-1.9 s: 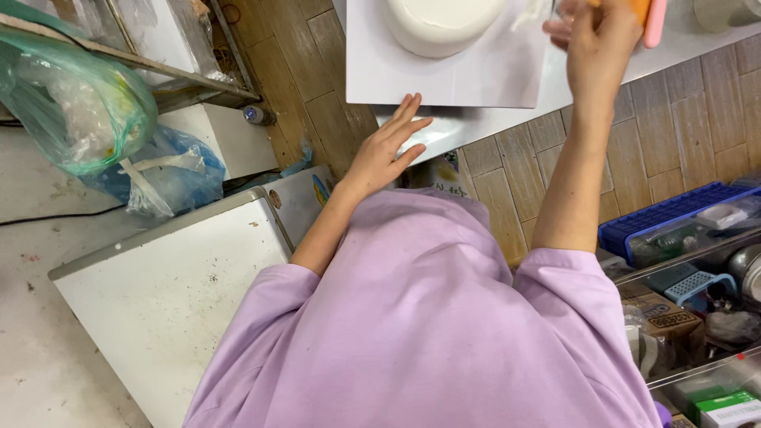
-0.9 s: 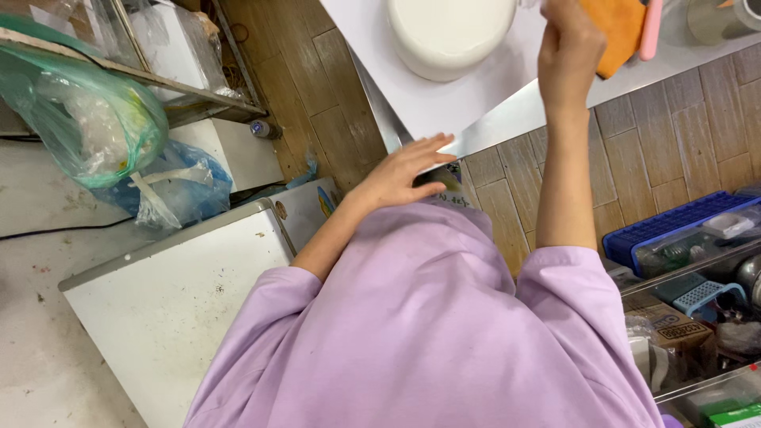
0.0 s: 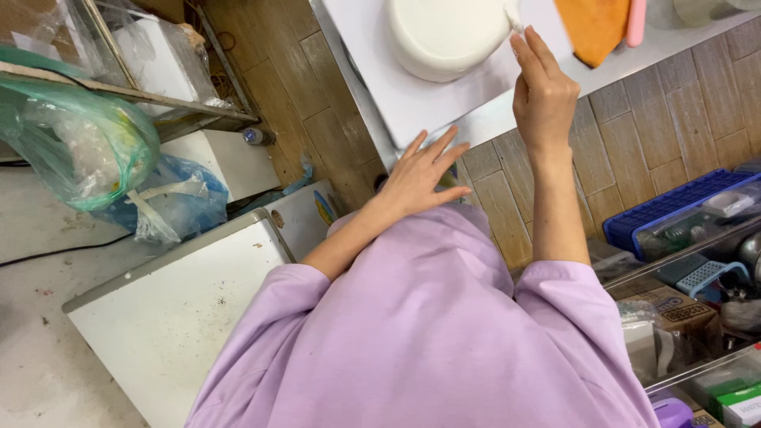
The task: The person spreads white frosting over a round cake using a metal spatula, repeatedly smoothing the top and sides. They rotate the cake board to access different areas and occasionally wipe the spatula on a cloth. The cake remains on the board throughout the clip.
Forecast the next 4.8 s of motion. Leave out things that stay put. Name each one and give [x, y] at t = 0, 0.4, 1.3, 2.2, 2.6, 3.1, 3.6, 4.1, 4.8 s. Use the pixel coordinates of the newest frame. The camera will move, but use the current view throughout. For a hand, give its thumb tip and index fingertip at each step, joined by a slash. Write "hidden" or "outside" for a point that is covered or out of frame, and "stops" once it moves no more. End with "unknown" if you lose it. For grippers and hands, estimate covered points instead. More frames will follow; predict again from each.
round white frosted cake: [448, 26] [455, 24] [427, 27] [458, 34] [459, 37] [449, 35] [444, 40] [452, 40] [442, 29]
square white cake board: [446, 39] [453, 37] [430, 39] [450, 43] [454, 46] [446, 47] [441, 51] [450, 49] [437, 40]
clear plastic frosting scraper: [514, 18] [519, 17] [497, 58] [515, 30] [510, 32] [498, 33] [487, 44] [480, 74] [514, 17]
left hand: [463, 192]/[458, 141] [419, 149]/[401, 104] [397, 154]/[390, 122] [420, 158]/[413, 114] [461, 194]/[464, 144] [417, 163]/[406, 123] [408, 159]/[391, 119] [441, 187]/[439, 143] [410, 177]/[396, 122]
right hand: [530, 65]/[516, 38] [533, 63]/[520, 34] [532, 76]/[511, 52] [532, 74]/[516, 47] [527, 77]/[511, 49] [517, 77]/[499, 49] [505, 88]/[486, 61] [518, 105]/[498, 83] [535, 44]/[528, 23]

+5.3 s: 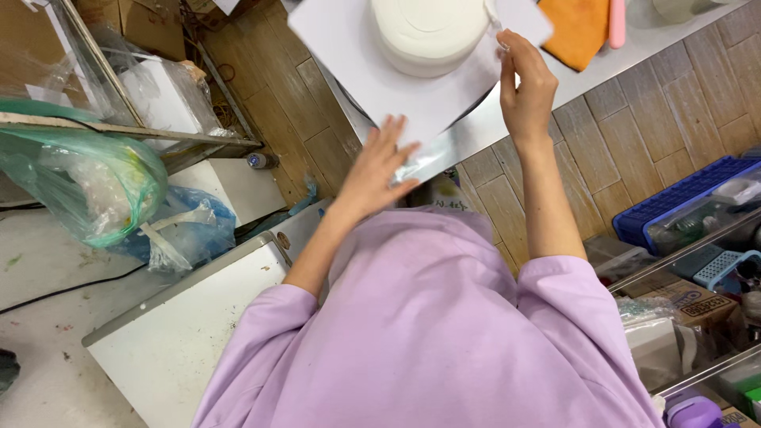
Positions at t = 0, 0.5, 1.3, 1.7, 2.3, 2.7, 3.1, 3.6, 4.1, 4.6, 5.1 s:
round white frosted cake: [429, 25] [384, 22] [385, 35] [401, 21] [410, 23] [407, 22] [409, 19] [412, 18] [412, 22] [416, 14] [431, 11]
square white cake board: [423, 37] [392, 39] [383, 42] [395, 33] [402, 35] [399, 34] [403, 31] [406, 29] [407, 35] [412, 31] [431, 26]
clear plastic frosting scraper: [495, 19] [439, 38] [431, 98] [481, 97] [457, 59] [467, 62] [460, 44] [458, 51] [487, 61] [510, 83] [601, 16]
left hand: [418, 183]/[417, 142] [404, 193]/[390, 144] [371, 191]/[376, 164] [376, 174]/[376, 158] [356, 152]/[348, 141] [354, 150]/[348, 140] [377, 166]/[373, 155] [411, 181]/[409, 167] [389, 171]/[388, 148] [413, 182]/[415, 157] [434, 157]/[427, 127]
right hand: [508, 53]/[505, 35] [456, 73]/[447, 53] [458, 120]/[452, 101] [509, 118]/[516, 94] [489, 60]/[489, 37] [503, 67]/[504, 39] [491, 51]/[496, 20] [491, 53]/[494, 25] [520, 64]/[526, 38] [536, 97]/[536, 92] [621, 41]/[621, 21]

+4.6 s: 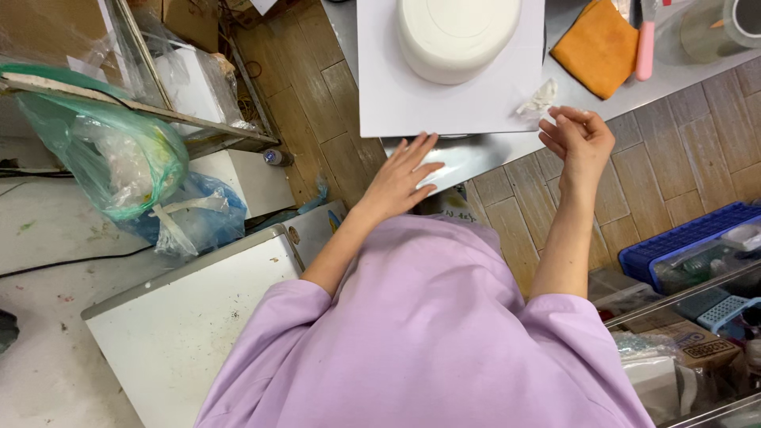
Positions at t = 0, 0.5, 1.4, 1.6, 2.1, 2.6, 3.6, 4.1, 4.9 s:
round white frosted cake: [458, 27] [471, 26] [486, 29] [496, 24] [504, 32] [484, 50] [492, 21] [493, 25] [501, 27]
square white cake board: [452, 43] [470, 41] [484, 44] [488, 40] [496, 43] [485, 55] [484, 39] [486, 43] [495, 44]
clear plastic frosting scraper: [539, 101] [630, 48] [545, 15] [553, 8] [563, 7] [546, 16] outside outside [547, 24]
left hand: [435, 188]/[441, 164] [458, 166]/[454, 136] [520, 142]/[522, 131] [452, 148]/[445, 139] [524, 143]/[520, 138] [456, 148]/[441, 134] [517, 149]/[503, 136] [494, 151]/[483, 141] [493, 150]/[485, 140]
right hand: [564, 117]/[563, 112] [648, 72]/[648, 54] outside outside outside outside outside outside outside

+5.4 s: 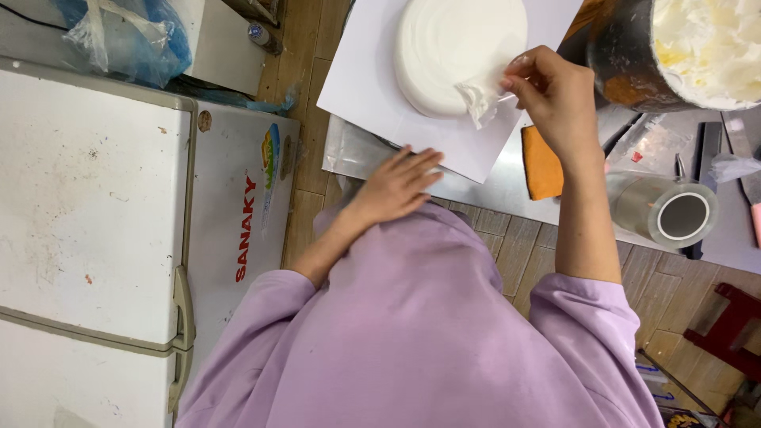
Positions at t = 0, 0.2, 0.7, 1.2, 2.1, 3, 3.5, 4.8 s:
round white frosted cake: [460, 50] [463, 53] [444, 59] [437, 37] [449, 51] [430, 52] [433, 55] [457, 44]
square white cake board: [448, 62] [452, 62] [444, 66] [430, 51] [439, 53] [429, 57] [433, 61] [448, 54]
clear plastic frosting scraper: [484, 99] [502, 89] [502, 79] [497, 51] [511, 55] [437, 104] [552, 34] [526, 48]
left hand: [428, 194]/[438, 164] [427, 198]/[433, 160] [358, 144]/[348, 114] [413, 190]/[412, 170] [430, 199]/[433, 183] [434, 201]/[435, 182] [439, 205]/[441, 186] [436, 185]/[440, 165]
right hand: [511, 78]/[518, 72] [526, 69]/[535, 64] [530, 57]/[539, 53] [529, 24]/[534, 23] [544, 31]/[550, 29] [460, 81]/[469, 75] [587, 38]/[580, 25] [539, 87]/[533, 66]

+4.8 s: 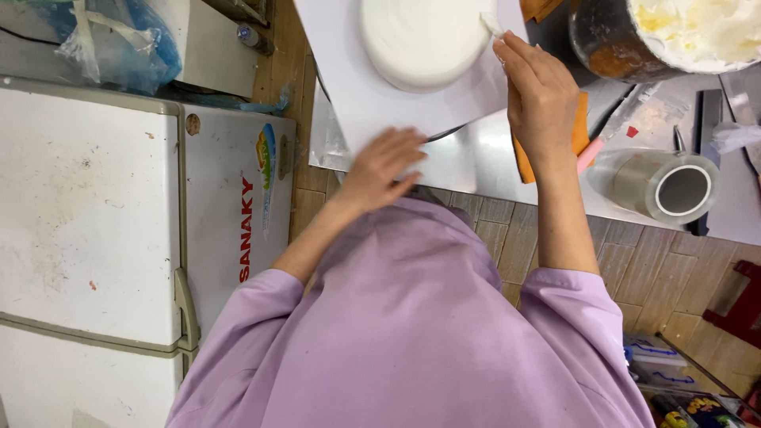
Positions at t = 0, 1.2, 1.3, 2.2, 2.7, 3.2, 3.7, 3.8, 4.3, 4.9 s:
round white frosted cake: [427, 31] [393, 40] [397, 39] [396, 22] [399, 24] [399, 23] [397, 21] [399, 21] [396, 19] [390, 19]
square white cake board: [420, 42] [399, 48] [397, 46] [391, 36] [394, 37] [394, 37] [393, 34] [394, 34] [391, 28] [382, 30]
clear plastic frosting scraper: [491, 27] [444, 104] [457, 116] [496, 25] [467, 47] [476, 55] [483, 43] [477, 58] [479, 34] [467, 33]
left hand: [419, 174]/[422, 154] [441, 205]/[451, 184] [438, 201]/[448, 179] [381, 160]/[384, 150] [376, 157]/[380, 154] [376, 156]/[378, 155] [384, 161]/[386, 158] [392, 166]/[394, 161] [386, 171]/[387, 163] [387, 180]/[387, 176]
right hand: [509, 66]/[499, 45] [482, 134]/[462, 112] [501, 130]/[488, 109] [533, 32]/[530, 12] [497, 42]/[492, 21] [513, 50]/[508, 29] [519, 42]/[512, 21] [513, 52]/[507, 32] [519, 30]/[510, 11] [509, 25]/[502, 5]

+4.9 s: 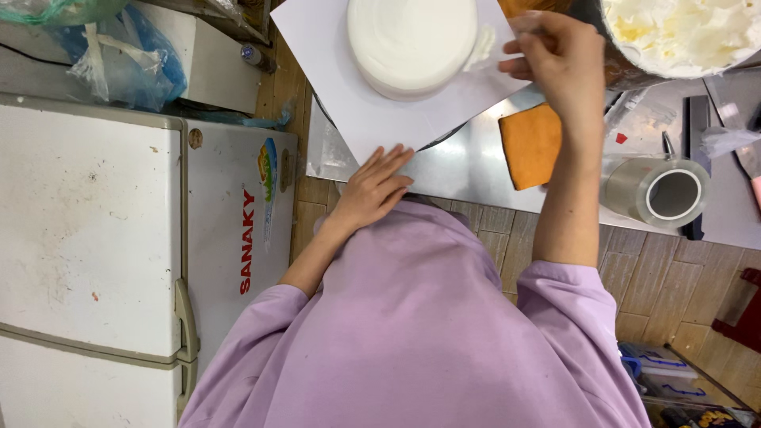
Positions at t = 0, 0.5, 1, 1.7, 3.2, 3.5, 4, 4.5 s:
clear plastic frosting scraper: [486, 49] [473, 67] [466, 70] [461, 55] [469, 49] [471, 38] [466, 56] [459, 61]
left hand: [405, 190]/[405, 185] [389, 183]/[390, 179] [412, 196]/[414, 188] [395, 188]/[397, 182] [372, 172]/[374, 172] [371, 173]/[373, 173] [402, 189]/[402, 186] [406, 194]/[407, 191]
right hand: [528, 41]/[520, 23] [509, 57]/[505, 35] [498, 60]/[497, 39] [495, 41]/[509, 4] [510, 29]/[499, 22] [520, 17]/[507, 15] [505, 35]/[494, 26] [496, 46]/[487, 30]

